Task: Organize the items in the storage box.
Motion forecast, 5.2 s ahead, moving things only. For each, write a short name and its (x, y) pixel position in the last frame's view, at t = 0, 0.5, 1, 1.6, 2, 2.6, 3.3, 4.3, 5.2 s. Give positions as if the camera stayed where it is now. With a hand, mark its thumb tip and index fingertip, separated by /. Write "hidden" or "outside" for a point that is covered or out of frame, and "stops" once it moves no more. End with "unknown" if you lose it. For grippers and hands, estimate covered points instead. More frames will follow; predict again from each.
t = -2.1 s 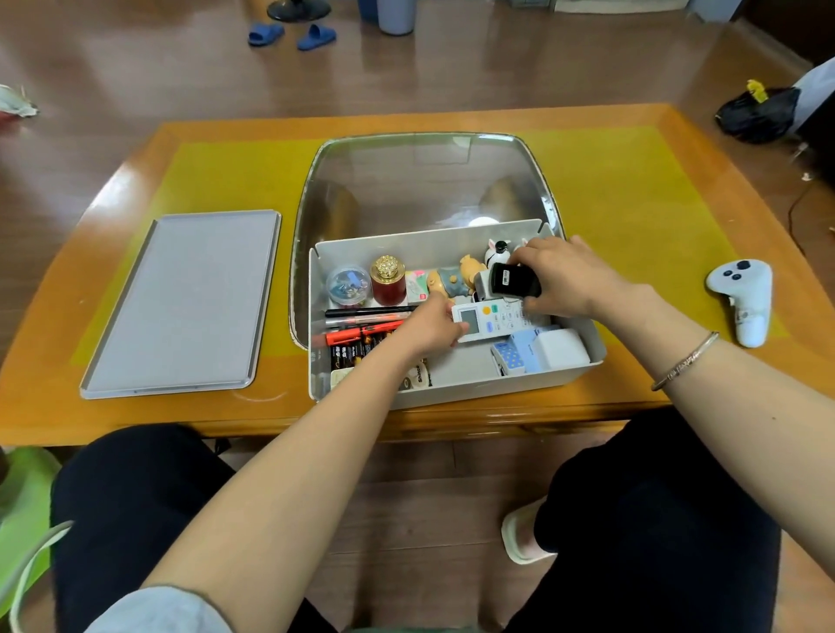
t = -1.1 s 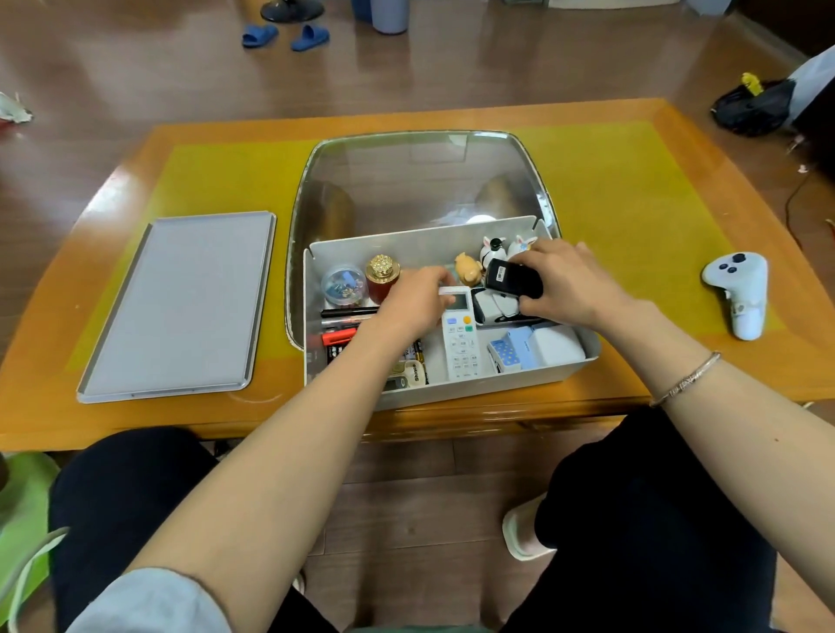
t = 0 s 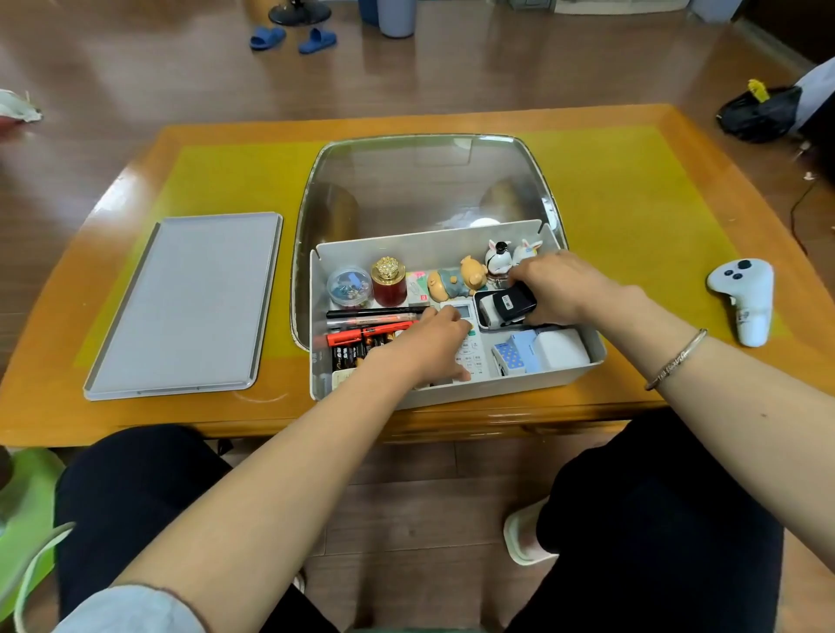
white remote control: (471, 343) (483, 356) (489, 367) (472, 346) (467, 341) (467, 341) (467, 341) (467, 341) (475, 341)
black and grey power bank: (515, 301) (547, 252) (545, 261) (532, 271) (514, 290) (508, 299) (507, 297) (506, 298) (513, 285)
white mini fan: (492, 311) (516, 248) (513, 256) (500, 268) (484, 290) (481, 300) (479, 300) (478, 299) (482, 280)
beige calculator: (342, 378) (342, 378) (342, 378) (342, 378) (342, 378) (389, 378) (390, 315) (438, 349) (444, 379)
left hand: (468, 371)/(467, 324) (496, 338)/(509, 318) (489, 338)/(510, 307) (453, 353)/(474, 341) (420, 347)/(422, 319) (377, 391)/(377, 364) (393, 307)/(387, 298) (441, 318)/(419, 306) (491, 357)/(459, 314)
right hand: (522, 311)/(514, 288) (532, 281)/(547, 249) (527, 288)/(544, 257) (516, 300)/(532, 269) (503, 313)/(516, 283) (500, 315)/(515, 288) (498, 319)/(513, 285) (496, 317)/(510, 288) (498, 308)/(512, 276)

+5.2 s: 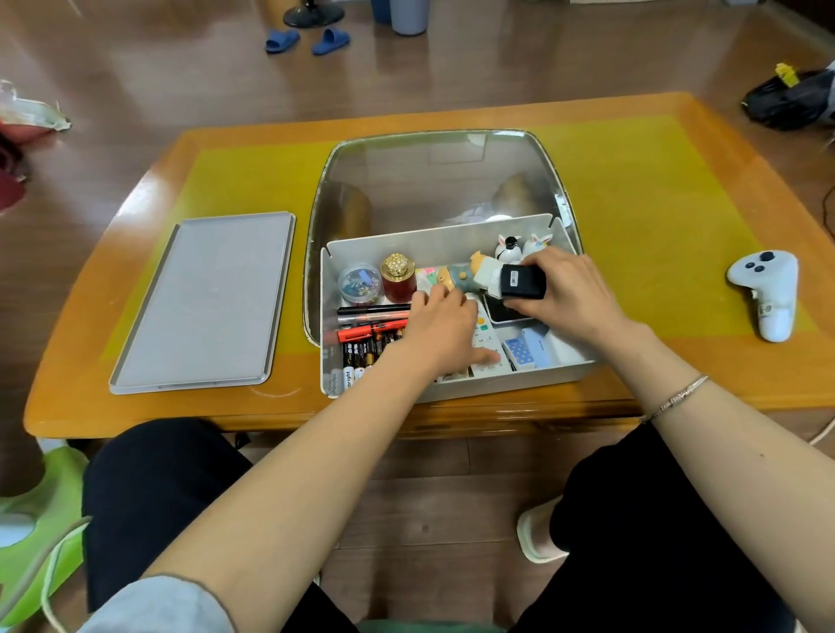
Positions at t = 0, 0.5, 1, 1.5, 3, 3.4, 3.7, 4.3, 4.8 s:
black and grey power bank: (522, 281) (526, 276) (504, 283) (463, 296) (508, 278) (525, 296) (528, 294) (521, 325) (513, 327)
white mini fan: (491, 275) (492, 270) (465, 282) (369, 277) (366, 281) stops
beige calculator: (453, 375) (447, 361) (440, 346) stops
left hand: (500, 353)/(469, 310) (493, 366)/(480, 302) (446, 270)/(443, 254) (343, 278)/(339, 265) (344, 291)/(335, 270) stops
right hand: (507, 303)/(521, 271) (508, 301)/(522, 264) (485, 312)/(494, 269) (443, 321)/(461, 291) (501, 274)/(503, 243) (532, 293)/(520, 274) (545, 290)/(528, 276) (555, 307)/(527, 305) (514, 331)/(511, 308)

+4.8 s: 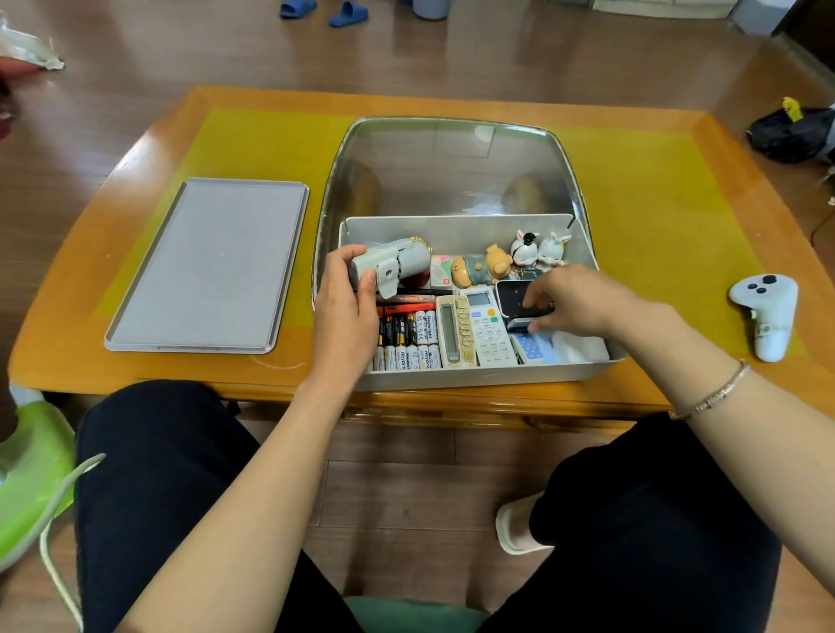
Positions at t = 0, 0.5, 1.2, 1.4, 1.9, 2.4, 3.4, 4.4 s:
white mini fan: (391, 264) (390, 265) (393, 266) (392, 265) (393, 266) (395, 268) (492, 300) (534, 278)
left hand: (370, 269)/(362, 245) (369, 270)/(361, 246) (372, 269)/(363, 246) (372, 268)/(363, 246) (372, 269)/(363, 247) (374, 270)/(367, 248) (473, 315)/(482, 291) (444, 292)/(438, 249)
right hand: (525, 326)/(523, 303) (531, 358)/(525, 339) (497, 360)/(488, 304) (492, 358)/(484, 318) (486, 360)/(485, 315) (561, 304)/(525, 298) (497, 319)/(482, 281) (535, 299)/(530, 261)

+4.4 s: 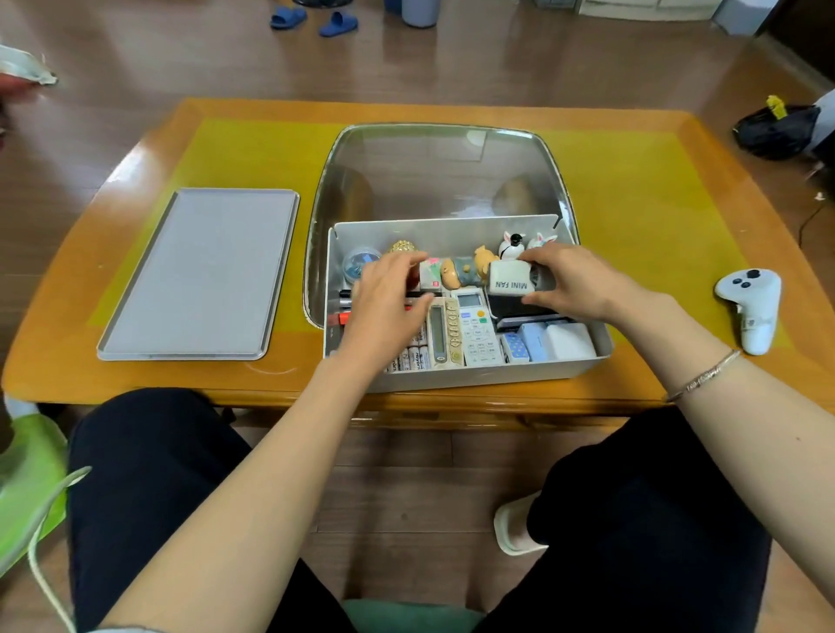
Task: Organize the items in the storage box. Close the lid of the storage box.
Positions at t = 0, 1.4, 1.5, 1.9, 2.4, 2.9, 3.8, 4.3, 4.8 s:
left hand: (432, 294)/(425, 252) (341, 290)/(328, 243) (341, 288)/(327, 243) (339, 286)/(327, 251) (336, 278)/(327, 257) (339, 275)/(329, 248) (337, 265)/(336, 243) (283, 316)/(268, 298) (251, 314)/(255, 288)
right hand: (522, 299)/(517, 261) (540, 352)/(538, 321) (543, 354)/(539, 323) (515, 352)/(508, 326) (519, 354)/(517, 323) (391, 298)/(399, 284) (376, 293)/(393, 284) (392, 330)/(418, 313) (397, 328)/(420, 319)

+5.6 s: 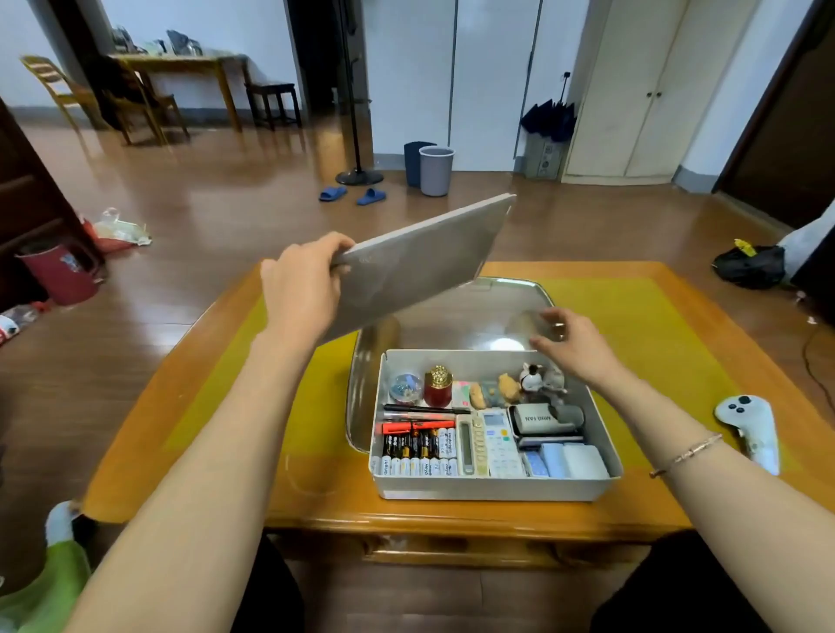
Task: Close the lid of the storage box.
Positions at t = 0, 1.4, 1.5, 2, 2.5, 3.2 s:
flat grey box lid: (411, 270) (490, 407) (490, 408) (488, 414) (486, 411) (474, 345)
grey storage box: (488, 426) (488, 426) (488, 426) (488, 426) (490, 486) (475, 402)
left hand: (334, 258)/(350, 244) (386, 397)/(374, 395) (387, 400)/(375, 398) (385, 408)/(372, 401) (395, 408)/(372, 387) (395, 337)/(383, 324)
right hand: (528, 340)/(539, 314) (591, 403)/(602, 409) (590, 406)/(602, 412) (589, 410)/(602, 411) (591, 416)/(602, 401) (561, 349)/(568, 343)

